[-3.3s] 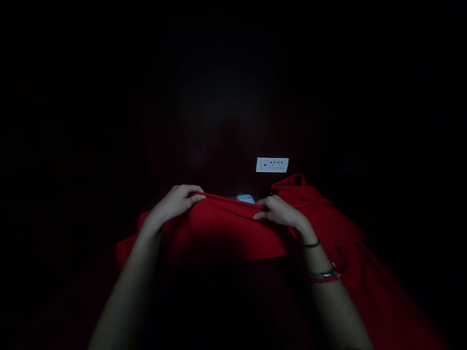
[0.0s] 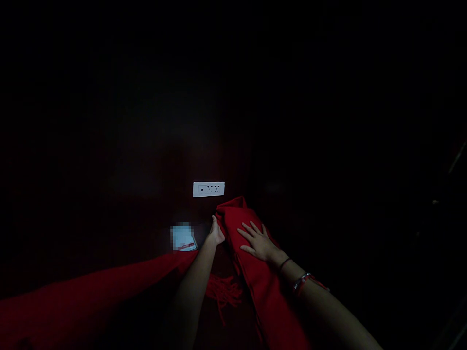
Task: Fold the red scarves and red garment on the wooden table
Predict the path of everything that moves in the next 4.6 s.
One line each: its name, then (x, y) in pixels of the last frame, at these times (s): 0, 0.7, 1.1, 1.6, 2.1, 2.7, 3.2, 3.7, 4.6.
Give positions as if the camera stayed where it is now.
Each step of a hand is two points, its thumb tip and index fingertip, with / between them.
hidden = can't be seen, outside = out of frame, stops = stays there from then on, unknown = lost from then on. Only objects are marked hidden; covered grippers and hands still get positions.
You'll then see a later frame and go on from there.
red fringed scarf: (109, 297) (25, 337) (110, 302) (119, 286) (139, 270) (130, 275) (139, 255) (121, 268) (127, 268)
left hand: (215, 216)/(230, 215) (176, 255)/(177, 241) (111, 309)/(135, 266) (123, 264)/(124, 272) (82, 256)/(98, 250) (110, 261)/(118, 264) (66, 250)/(69, 255) (61, 237)/(61, 243) (72, 260)/(71, 253)

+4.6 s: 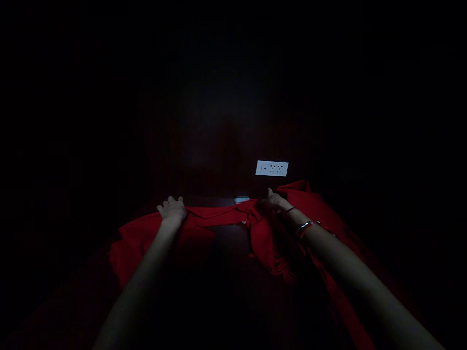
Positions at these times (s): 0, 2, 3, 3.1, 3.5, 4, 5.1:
red fringed scarf: (208, 222) (195, 234) (206, 231) (205, 230) (210, 231) (221, 231) (211, 246)
left hand: (184, 206)/(181, 202) (235, 246)/(239, 237) (226, 249)/(226, 247) (223, 248)/(225, 246) (231, 254)/(229, 252) (195, 199)/(195, 199) (193, 210)/(188, 211)
right hand: (261, 201)/(268, 191) (261, 216)/(253, 208) (260, 208)/(258, 196) (263, 201)/(260, 193) (264, 202)/(259, 190) (253, 198)/(253, 199) (236, 217)/(230, 211)

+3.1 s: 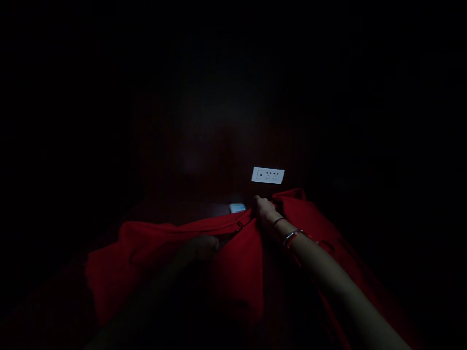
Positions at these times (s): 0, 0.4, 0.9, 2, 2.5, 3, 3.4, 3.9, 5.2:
red fringed scarf: (197, 238) (202, 239) (214, 239) (202, 256) (193, 257) (195, 259) (207, 264) (218, 265) (222, 265)
left hand: (215, 259)/(218, 257) (223, 266)/(221, 263) (188, 205)/(188, 205) (185, 216)/(180, 217) (170, 210)/(169, 216) (186, 227)/(190, 222) (211, 225)/(210, 220) (221, 237)/(222, 238) (188, 267)/(197, 251)
right hand: (258, 209)/(255, 200) (259, 209)/(254, 197) (248, 205)/(249, 206) (230, 225)/(224, 219) (200, 235)/(199, 223) (222, 210)/(219, 207) (232, 228)/(233, 229) (238, 244)/(237, 226) (283, 260)/(269, 248)

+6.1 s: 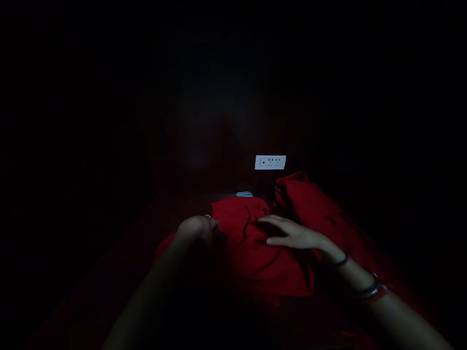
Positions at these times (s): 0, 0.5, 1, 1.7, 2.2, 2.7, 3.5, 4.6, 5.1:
red fringed scarf: (241, 248) (245, 242) (254, 246) (237, 238) (231, 242) (230, 240) (222, 237) (222, 231) (216, 225)
left hand: (214, 251)/(221, 233) (232, 215)/(232, 215) (237, 232)/(238, 215) (216, 245)/(218, 219) (221, 224)/(223, 204) (200, 237)/(207, 234) (192, 205)/(189, 201) (192, 195)/(196, 197) (182, 189)/(185, 188)
right hand: (271, 241)/(259, 224) (286, 206)/(281, 206) (292, 232)/(280, 216) (344, 194)/(335, 187) (253, 222)/(250, 220) (244, 212)/(244, 209) (238, 190)/(237, 186) (237, 186)/(234, 186) (234, 180)/(234, 181)

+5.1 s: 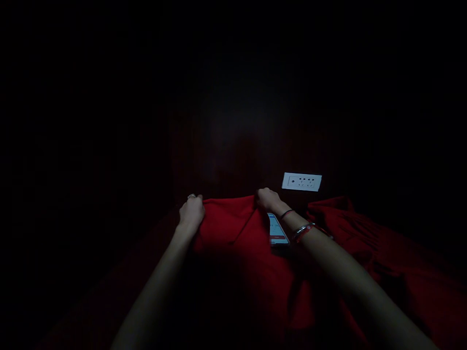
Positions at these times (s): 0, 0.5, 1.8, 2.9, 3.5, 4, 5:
red fringed scarf: (233, 253) (236, 262) (237, 265) (245, 273) (258, 279) (234, 286) (257, 296)
left hand: (200, 204)/(203, 203) (206, 216)/(202, 203) (217, 268)/(215, 249) (231, 287)/(232, 248) (230, 302)/(235, 249) (205, 324)/(210, 274) outside/(254, 302)
right hand: (258, 199)/(258, 200) (249, 206)/(251, 196) (275, 242)/(272, 241) (290, 262)/(280, 250) (321, 263)/(322, 267) (257, 310)/(245, 273) outside/(275, 314)

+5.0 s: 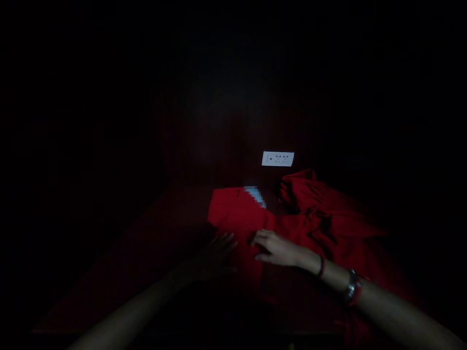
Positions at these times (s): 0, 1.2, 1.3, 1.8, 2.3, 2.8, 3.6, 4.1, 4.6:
red fringed scarf: (237, 238) (239, 241) (240, 251) (240, 249) (240, 249) (240, 249) (239, 236) (234, 226) (234, 227)
left hand: (233, 268)/(235, 242) (223, 253)/(225, 234) (223, 266)/(228, 250) (230, 277)/(229, 252) (233, 229)/(229, 214) (231, 222)/(228, 211) (227, 202)/(226, 194) (213, 197)/(215, 191) (217, 194)/(212, 186)
right hand: (255, 261)/(248, 246) (270, 269)/(264, 238) (271, 283)/(261, 256) (256, 284)/(250, 259) (250, 274)/(241, 253) (264, 295)/(246, 271) (244, 202)/(243, 205) unknown

